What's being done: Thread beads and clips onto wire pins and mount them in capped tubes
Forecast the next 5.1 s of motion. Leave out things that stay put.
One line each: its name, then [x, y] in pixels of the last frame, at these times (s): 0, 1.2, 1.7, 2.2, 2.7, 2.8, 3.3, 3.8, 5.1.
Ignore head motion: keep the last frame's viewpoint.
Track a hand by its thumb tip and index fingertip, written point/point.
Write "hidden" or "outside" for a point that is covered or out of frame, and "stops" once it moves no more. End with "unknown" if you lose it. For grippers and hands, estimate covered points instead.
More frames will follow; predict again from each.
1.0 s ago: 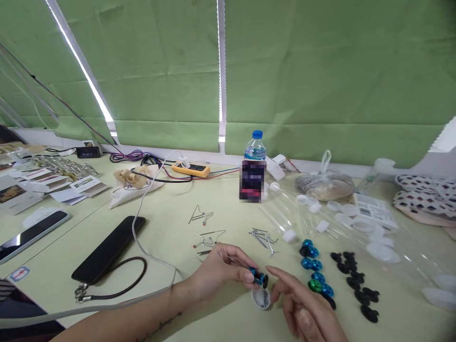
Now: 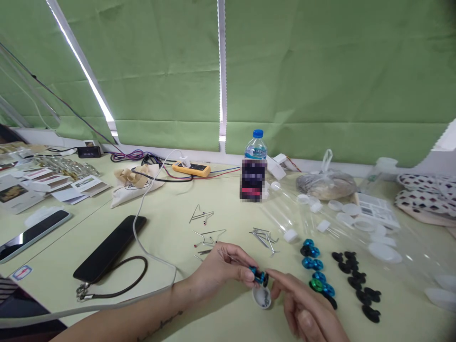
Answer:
blue bead assembly on wire pin: [260, 276] [270, 300] [271, 309] [279, 316] [258, 303] [246, 269] [233, 235] [220, 221] [248, 278]
clear plastic tube: [281, 222] [281, 222] [281, 222] [281, 222] [281, 222] [281, 222] [273, 218] [248, 232] [249, 247]
left hand: [258, 278]/[256, 270] [272, 316]/[269, 293] [273, 326]/[280, 306] [275, 333]/[290, 304] [264, 314]/[269, 294] [252, 281]/[255, 269] [233, 233]/[241, 227] [221, 219]/[226, 213] [241, 282]/[243, 259]
right hand: [300, 309]/[270, 272] [272, 307]/[270, 305] [278, 308]/[277, 326] [288, 289]/[277, 315] unknown

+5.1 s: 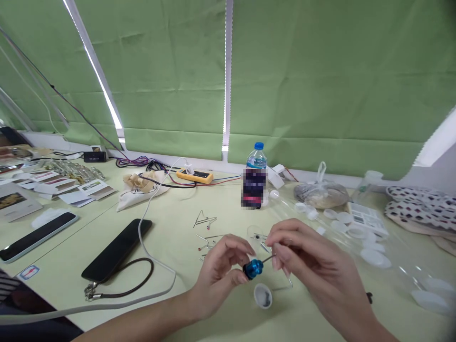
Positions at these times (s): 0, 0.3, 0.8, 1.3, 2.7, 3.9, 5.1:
blue bead assembly on wire pin: [254, 269] [265, 236] [252, 245] [243, 249] [221, 231] [244, 256] [244, 256]
clear plastic tube: [254, 241] [252, 247] [246, 244] [242, 246] [219, 219] [243, 245] [243, 245]
left hand: [247, 274]/[248, 256] [256, 253]/[247, 225] [251, 256]/[252, 233] [250, 257]/[250, 234] [221, 211]/[221, 207] [214, 211]/[219, 207] [203, 216]/[209, 220]
right hand: [278, 244]/[267, 251] [298, 222]/[286, 228] [276, 234]/[264, 240] [267, 242]/[254, 244] [273, 229]/[260, 221] [335, 233]/[331, 234] unknown

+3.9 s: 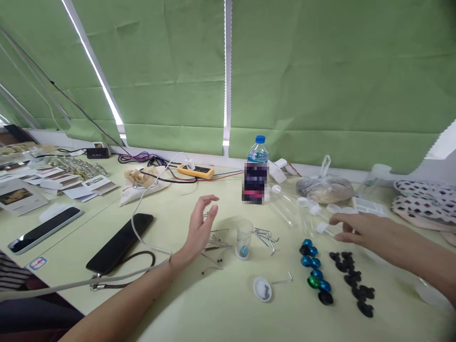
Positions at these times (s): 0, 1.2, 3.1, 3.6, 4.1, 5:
white tube cap: hidden hidden hidden hidden [330, 197] [263, 232]
left hand: [214, 205]/[218, 202] [204, 211]/[209, 215] [246, 247]/[241, 215] [245, 247]/[244, 217] [247, 244]/[248, 229] [251, 252]/[254, 238]

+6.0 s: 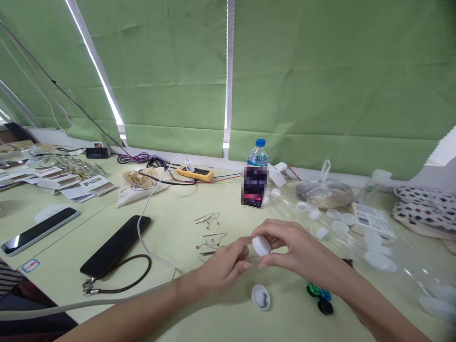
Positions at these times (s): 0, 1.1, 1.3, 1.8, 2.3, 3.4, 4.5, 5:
blue bead assembly on wire pin: hidden [241, 272] [239, 270] [240, 272] [239, 272] [240, 275] [189, 214] [185, 214]
clear plastic tube: [251, 254] [243, 257] [243, 258] [242, 260] [240, 259] [242, 264] [186, 204] [183, 204]
white tube cap: [261, 245] [247, 232] [247, 237] [244, 239] [243, 235] [245, 244] [181, 187] [178, 187]
left hand: [251, 264]/[256, 247] [246, 255]/[246, 224] [246, 261]/[248, 231] [244, 261]/[244, 233] [243, 258]/[243, 227] [242, 265]/[245, 237] [178, 186]/[184, 188] [176, 187]/[182, 191]
right hand: [259, 259]/[253, 247] [269, 224]/[257, 217] [271, 225]/[260, 224] [263, 247]/[241, 238] [256, 259]/[255, 256] [255, 271]/[260, 269] [310, 271]/[287, 242] [337, 252]/[314, 222]

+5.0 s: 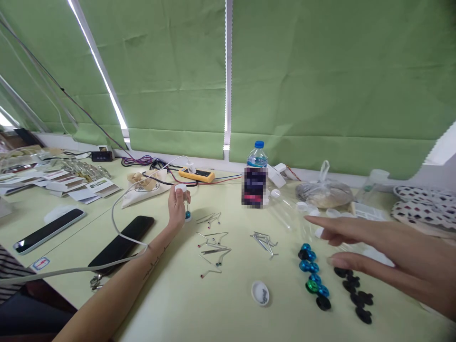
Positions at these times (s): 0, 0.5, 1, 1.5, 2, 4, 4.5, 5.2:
clear plastic tube: [286, 208] [286, 208] [286, 208] [290, 200] [281, 219] [232, 214] stops
round black base piece: [304, 255] [304, 255] [304, 255] [304, 255] [304, 255] [303, 254] [288, 261] [256, 266]
bent wire pin: hidden hidden hidden hidden hidden [224, 225] [232, 226] [244, 246]
left hand: [178, 188]/[184, 192] [182, 188]/[185, 188] [185, 190]/[183, 183] [187, 191]/[187, 185] [195, 202]/[192, 187] [213, 234]/[219, 239] [226, 223]/[227, 227] [245, 241]/[243, 246]
right hand: [332, 247]/[310, 220] [321, 217]/[313, 209] [305, 208]/[297, 202] [308, 204]/[301, 202] [308, 211]/[300, 215] [319, 249]/[313, 252] [303, 257]/[300, 261] [246, 241]/[245, 247]

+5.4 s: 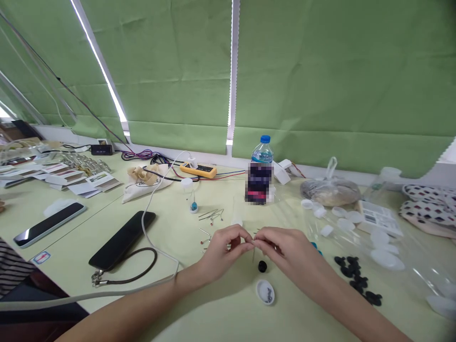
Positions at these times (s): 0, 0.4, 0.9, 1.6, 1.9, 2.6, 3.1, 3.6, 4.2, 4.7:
round black base piece: [262, 266] [262, 265] [260, 263] [259, 262] [252, 253] stops
bent wire pin: [254, 248] [268, 247] [264, 250] [262, 252] [256, 239] stops
small metal hex key: hidden hidden hidden hidden hidden [270, 236] [283, 231] [284, 253] [284, 290] [273, 305]
white cap holding small screws: [266, 292] [266, 292] [266, 292] [266, 292] [266, 292] [266, 292] [266, 292] [266, 292] [265, 295] [266, 306]
left hand: [253, 243]/[251, 247] [267, 279]/[269, 266] [261, 271]/[265, 267] [262, 269]/[263, 267] [257, 260]/[256, 257] [215, 212]/[220, 216] [220, 208]/[223, 211] [274, 323]/[257, 286] [264, 312]/[264, 293] [263, 317]/[262, 301]
right hand: [260, 239]/[264, 257] [271, 238]/[275, 253] [267, 245]/[268, 258] [264, 251]/[268, 267] [267, 227]/[263, 234] [273, 251]/[283, 255] [299, 230]/[296, 238] unknown

